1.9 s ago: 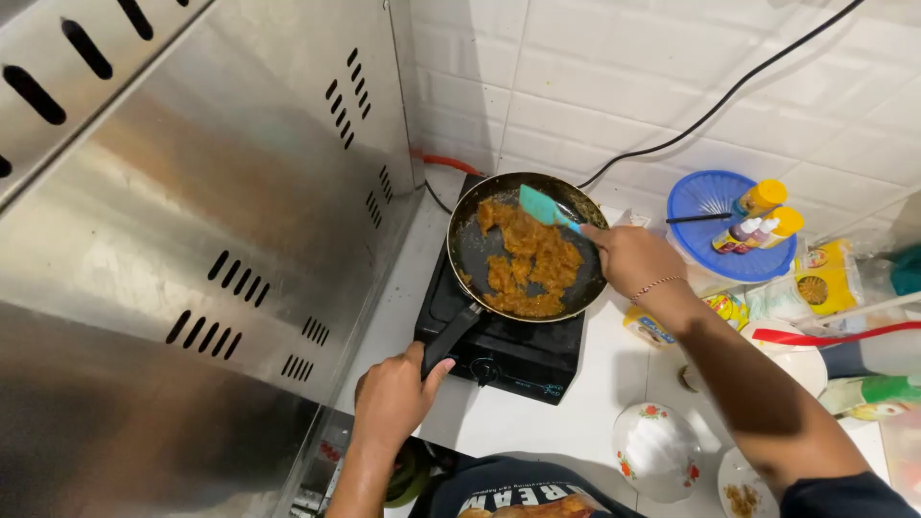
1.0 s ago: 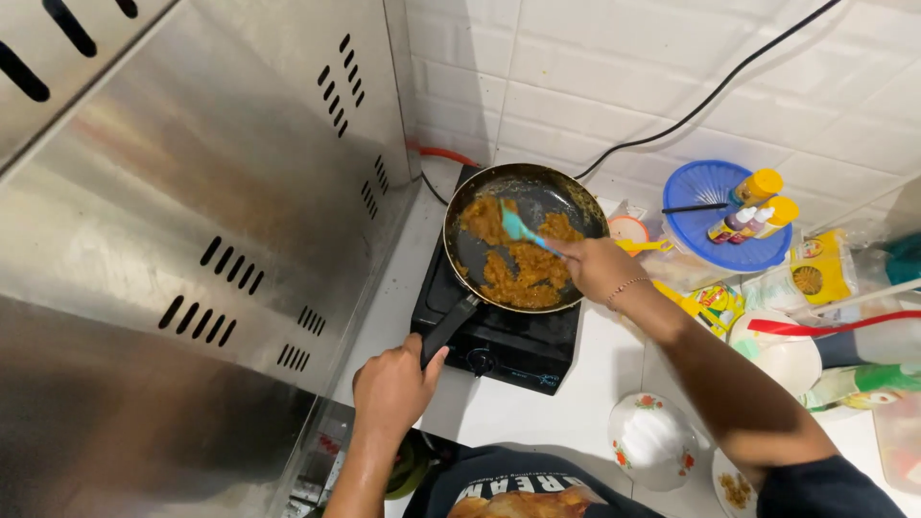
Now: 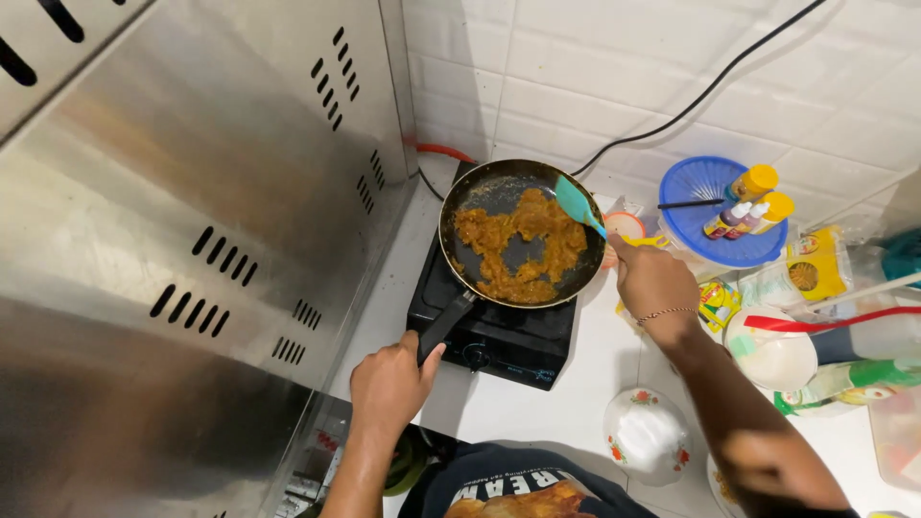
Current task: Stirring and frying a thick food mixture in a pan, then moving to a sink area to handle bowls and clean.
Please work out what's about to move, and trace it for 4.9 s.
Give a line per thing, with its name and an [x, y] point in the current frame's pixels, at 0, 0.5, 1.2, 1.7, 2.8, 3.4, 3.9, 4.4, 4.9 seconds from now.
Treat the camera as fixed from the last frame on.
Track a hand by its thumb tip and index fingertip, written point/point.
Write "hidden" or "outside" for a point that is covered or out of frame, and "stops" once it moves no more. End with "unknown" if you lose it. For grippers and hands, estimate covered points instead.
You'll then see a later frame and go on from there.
turquoise silicone spatula: [587, 216] [567, 241] [534, 285] [525, 229] [544, 251] [512, 239] [539, 237] [563, 262] [561, 265]
thick orange-brown food mixture: [521, 245] [508, 251] [488, 254] [493, 255] [493, 265] [492, 218] [503, 216] [502, 237] [502, 233]
right hand: [623, 257]/[610, 235] [622, 279]/[602, 254] [602, 333]/[567, 300] [572, 250]/[556, 239] [645, 256]/[586, 245] [574, 274]/[548, 254] [584, 250]/[564, 246] [619, 268]/[595, 268] [616, 278]/[589, 273]

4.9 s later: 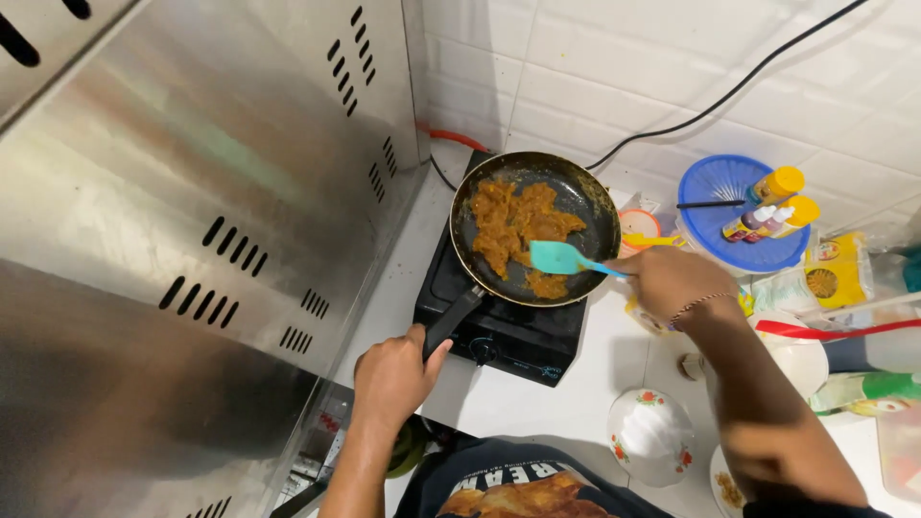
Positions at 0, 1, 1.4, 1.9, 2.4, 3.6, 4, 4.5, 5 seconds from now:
turquoise silicone spatula: [576, 262] [570, 238] [603, 204] [551, 220] [545, 221] [563, 172] [571, 192] [503, 236] [521, 259]
left hand: [449, 348]/[419, 353] [448, 347]/[415, 356] [447, 347]/[414, 355] [448, 350]/[418, 351] [441, 357]/[418, 323] [440, 357]/[422, 331] [441, 356]/[420, 330] [442, 352]/[422, 350] [443, 353]/[423, 357]
right hand: [632, 278]/[603, 271] [642, 250]/[602, 241] [647, 242]/[632, 218] [597, 252]/[576, 239] [587, 253]/[567, 228] [616, 213]/[593, 186] [627, 220]/[603, 201] [585, 263]/[535, 242] [593, 294]/[555, 270]

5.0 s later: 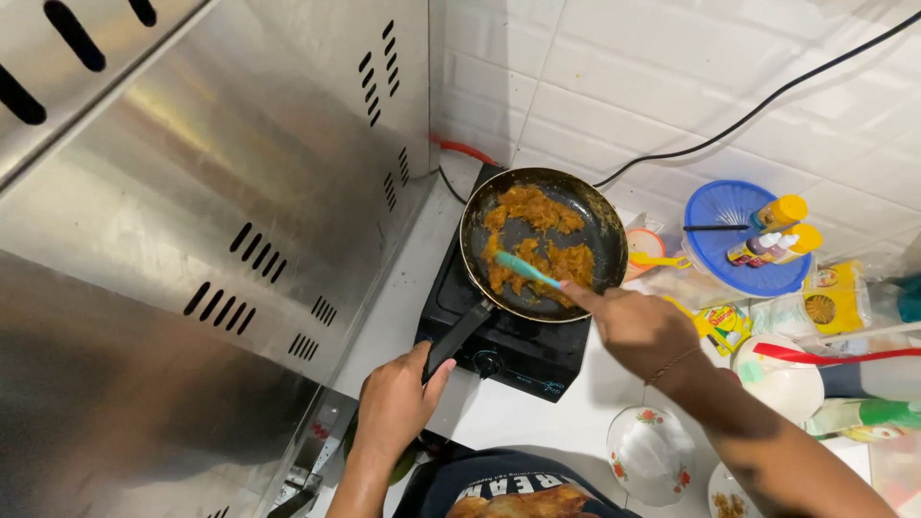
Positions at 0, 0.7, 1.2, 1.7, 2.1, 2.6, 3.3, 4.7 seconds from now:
turquoise silicone spatula: [532, 273] [563, 246] [554, 248] [544, 263] [529, 304] [504, 229] [578, 201] [620, 257]
thick orange-brown food mixture: [531, 240] [537, 241] [537, 244] [538, 244] [536, 246] [533, 227] [541, 243] [533, 266]
right hand: [603, 312]/[565, 286] [614, 266]/[586, 254] [626, 302]/[580, 263] [596, 316]/[575, 284] [600, 323]/[574, 311] [560, 275]/[524, 239] [620, 223]/[601, 212] [661, 282]/[654, 274]

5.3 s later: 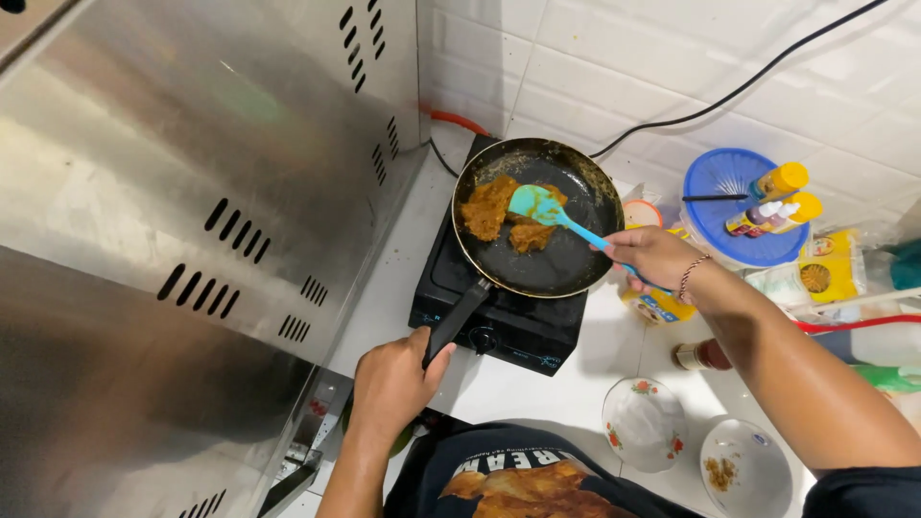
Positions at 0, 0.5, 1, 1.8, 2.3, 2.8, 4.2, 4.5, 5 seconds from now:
turquoise silicone spatula: [558, 217] [572, 238] [524, 214] [568, 234] [578, 222] [618, 220] [537, 250] [615, 206] [528, 239]
thick orange-brown food mixture: [507, 214] [516, 222] [519, 226] [526, 219] [526, 224] [531, 224] [509, 232] [518, 241] [497, 218]
right hand: [609, 249]/[594, 255] [635, 259]/[606, 251] [592, 264]/[552, 233] [619, 273]/[595, 251] [627, 260]/[599, 239] [652, 269]/[638, 244] [630, 240]/[578, 248] [688, 220]/[659, 207] [584, 257]/[570, 258]

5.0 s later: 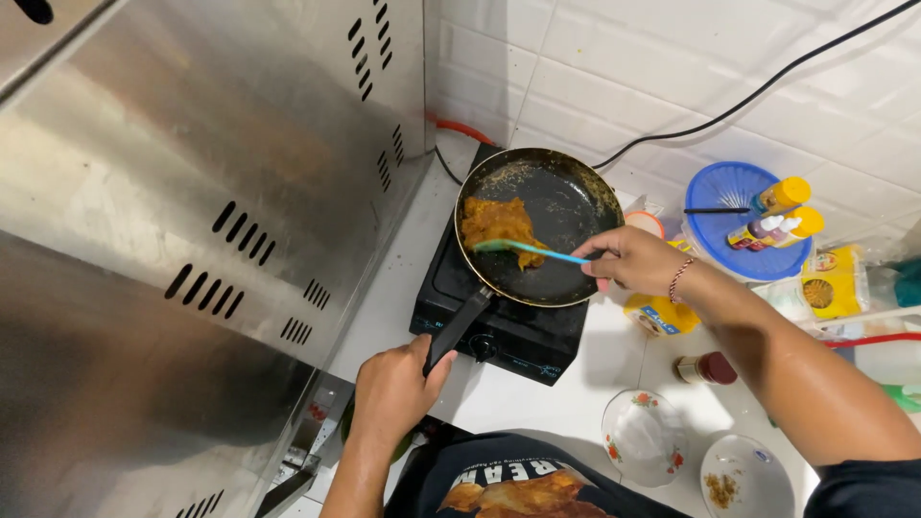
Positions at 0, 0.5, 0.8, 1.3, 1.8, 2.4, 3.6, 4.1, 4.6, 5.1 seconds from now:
turquoise silicone spatula: [530, 249] [559, 207] [590, 209] [582, 197] [535, 247] [561, 249] [544, 237] [546, 274] [585, 235] [566, 205]
thick orange-brown food mixture: [499, 227] [511, 222] [517, 229] [517, 228] [518, 252] [512, 246] [520, 256] [528, 242] [526, 236] [524, 234]
right hand: [585, 268]/[571, 269] [608, 227]/[586, 218] [648, 229]/[619, 222] [625, 216]/[607, 213] [623, 242]/[571, 242] [592, 273]/[573, 259] [599, 260]/[593, 267] [604, 281]/[603, 297] [643, 251]/[627, 257] [621, 227]/[613, 230]

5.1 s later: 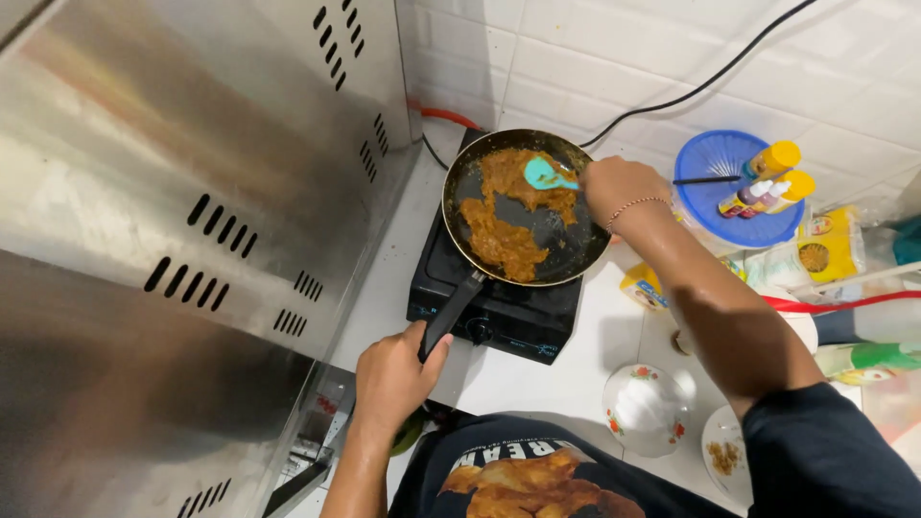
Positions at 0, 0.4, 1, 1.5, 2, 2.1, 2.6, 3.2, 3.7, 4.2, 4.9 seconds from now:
turquoise silicone spatula: [553, 180] [545, 235] [575, 243] [666, 210] [637, 205] [630, 208] [620, 200] [574, 198] [549, 192] [582, 185] [530, 238]
thick orange-brown food mixture: [512, 211] [509, 211] [514, 217] [514, 217] [514, 217] [514, 217] [514, 217] [511, 218] [507, 221] [504, 239] [489, 214]
left hand: [446, 340]/[422, 355] [448, 341]/[433, 348] [491, 346]/[478, 358] [466, 349]/[477, 341] [490, 339]/[477, 357] [490, 339]/[477, 350] [469, 349]/[468, 335] [444, 346]/[445, 332] [447, 331]/[450, 340] [448, 328]/[439, 348] [452, 328]/[457, 339]
right hand: [609, 198]/[602, 203] [604, 230]/[596, 252] [622, 288]/[607, 272] [669, 306]/[675, 264] [648, 293]/[651, 255] [642, 293]/[645, 256] [645, 280]/[640, 244] [615, 235]/[599, 216] [591, 216]/[574, 203] [653, 201]/[630, 191] [558, 247]/[555, 251]

